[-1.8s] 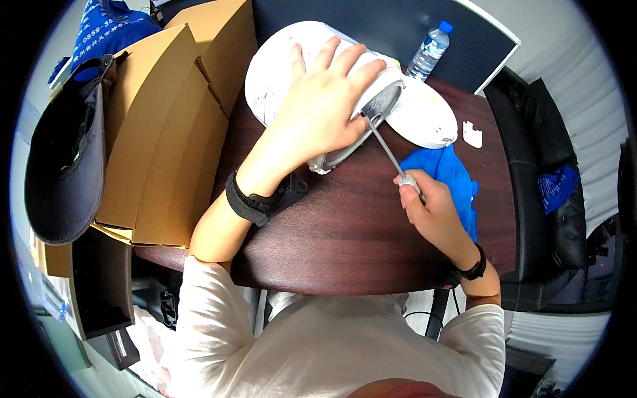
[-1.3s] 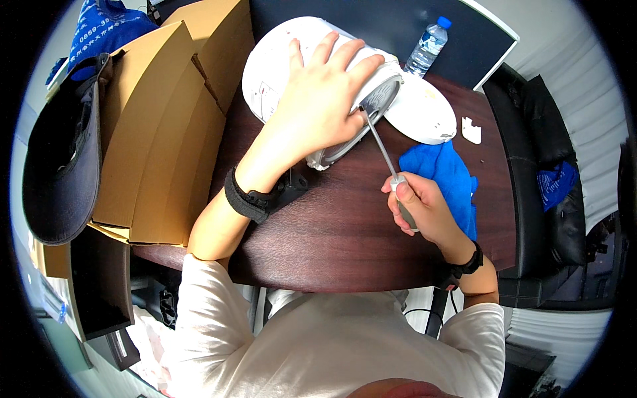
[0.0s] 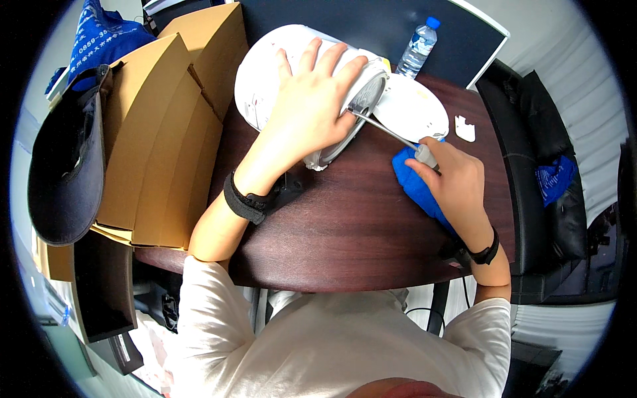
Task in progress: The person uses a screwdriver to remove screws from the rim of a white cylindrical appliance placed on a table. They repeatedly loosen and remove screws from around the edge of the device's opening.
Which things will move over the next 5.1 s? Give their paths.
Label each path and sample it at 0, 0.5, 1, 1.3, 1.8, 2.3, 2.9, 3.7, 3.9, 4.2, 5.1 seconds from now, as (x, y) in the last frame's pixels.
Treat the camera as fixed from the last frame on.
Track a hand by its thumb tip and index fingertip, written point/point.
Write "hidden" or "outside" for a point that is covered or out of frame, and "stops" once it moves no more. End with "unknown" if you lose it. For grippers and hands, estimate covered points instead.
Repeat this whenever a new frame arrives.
grey-handled screwdriver: (415, 148) (419, 144) (400, 166) (400, 169) (405, 165) (416, 159) (397, 171) (415, 160) (399, 171) (396, 172) (393, 174)
right hand: (411, 163)/(423, 145) (435, 167)/(428, 141) (420, 178)/(399, 168) (419, 181)/(396, 171) (422, 179)/(409, 164) (427, 181)/(427, 160) (415, 183)/(399, 167) (430, 175)/(420, 160) (418, 181)/(402, 168) (416, 180)/(398, 169) (413, 181)/(392, 172)

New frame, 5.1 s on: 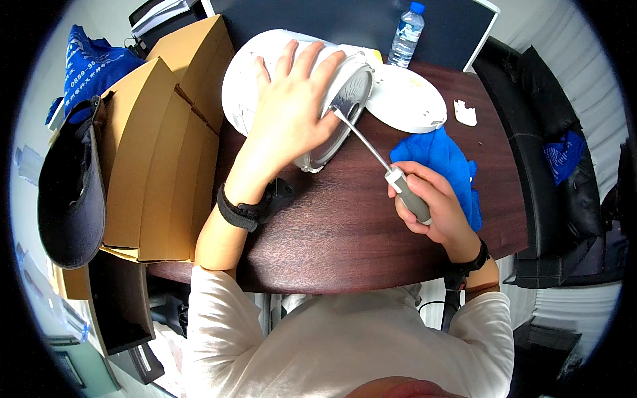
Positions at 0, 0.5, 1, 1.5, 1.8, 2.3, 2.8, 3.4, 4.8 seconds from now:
grey-handled screwdriver: (388, 169) (391, 171) (397, 154) (410, 130) (413, 131) (388, 169) (384, 172) (411, 125) (407, 126)
right hand: (409, 175)/(387, 167) (405, 185)/(393, 169) (409, 166)/(401, 150) (418, 148)/(416, 126) (425, 143)/(421, 124) (408, 170)/(385, 171) (400, 173)/(380, 175) (417, 141)/(416, 116) (417, 141)/(415, 115)

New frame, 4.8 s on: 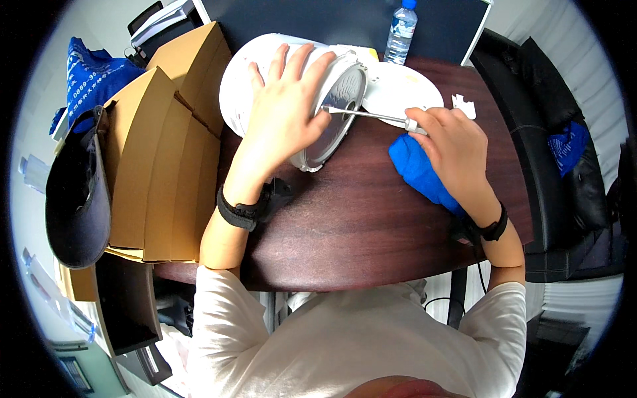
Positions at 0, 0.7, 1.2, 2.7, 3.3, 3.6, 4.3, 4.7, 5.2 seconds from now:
grey-handled screwdriver: (402, 121) (385, 163) (390, 152) (383, 165) (383, 160) (387, 155) (402, 120) (393, 159) (385, 155)
right hand: (413, 136)/(408, 110) (399, 165)/(377, 176) (398, 162)/(393, 153) (397, 167)/(376, 179) (393, 168)/(384, 171) (393, 168)/(393, 157) (412, 136)/(413, 113) (407, 160)/(389, 175) (395, 161)/(385, 171)

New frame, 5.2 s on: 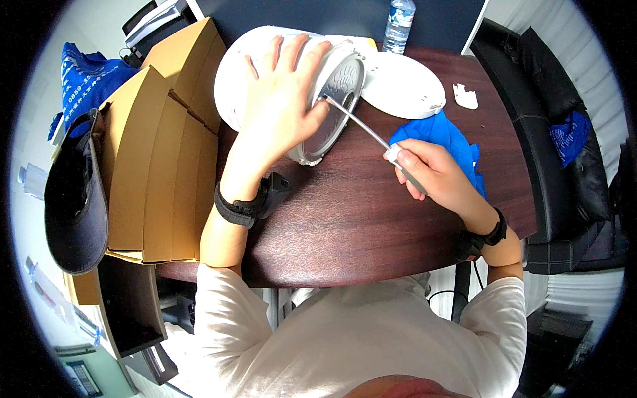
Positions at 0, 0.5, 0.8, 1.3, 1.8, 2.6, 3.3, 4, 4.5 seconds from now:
grey-handled screwdriver: (386, 146) (400, 133) (398, 133) (399, 135) (400, 134) (324, 88) (313, 110) (323, 94) (320, 100)
right hand: (396, 153)/(386, 163) (410, 147)/(411, 133) (406, 147)/(407, 133) (406, 149)/(409, 132) (406, 151)/(413, 132) (326, 104)/(331, 94) (325, 118)/(328, 98) stops

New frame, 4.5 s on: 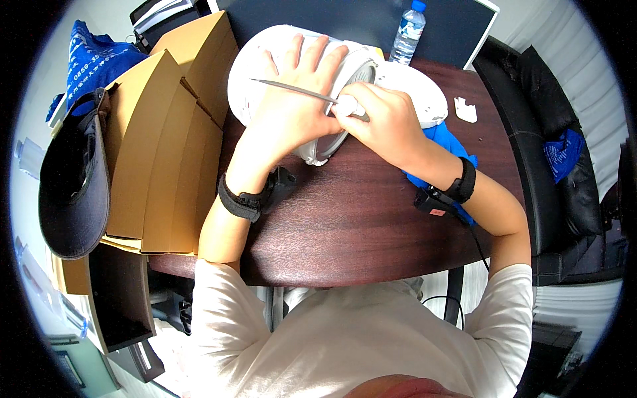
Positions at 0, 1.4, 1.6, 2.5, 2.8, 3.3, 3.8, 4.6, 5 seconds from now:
grey-handled screwdriver: (334, 101) (486, 134) (488, 135) (483, 130) (479, 129) (482, 111) (497, 120) (414, 142) (388, 138)
white cylindrical appliance: (302, 90) hidden (308, 89) (310, 89) (308, 89) (306, 89) (311, 89) (290, 101) (274, 116)
right hand: (338, 117)/(345, 98) (480, 139)/(483, 145) (481, 139)/(483, 147) (479, 137)/(483, 138) (476, 137)/(478, 137) (478, 117)/(480, 121) (487, 117)/(490, 128) (421, 150)/(406, 139) (393, 156)/(385, 140)

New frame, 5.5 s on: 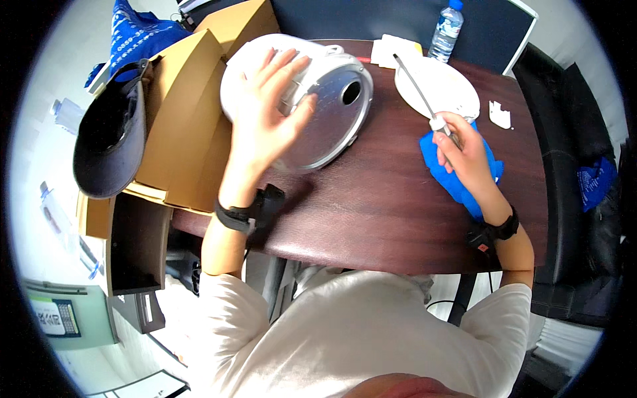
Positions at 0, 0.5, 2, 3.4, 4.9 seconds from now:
grey-handled screwdriver: (434, 116) (404, 131) (410, 100) (406, 118) (418, 112)
white cylindrical appliance: (297, 100) (321, 85) (332, 71) hidden (325, 73)
left hand: (311, 101)/(306, 61) (323, 99)/(319, 61) (340, 79)/(354, 37) unknown
right hand: (433, 136)/(430, 118) (410, 155)/(409, 128) (417, 121)/(419, 98) (411, 136)/(415, 121) (425, 130)/(429, 111)

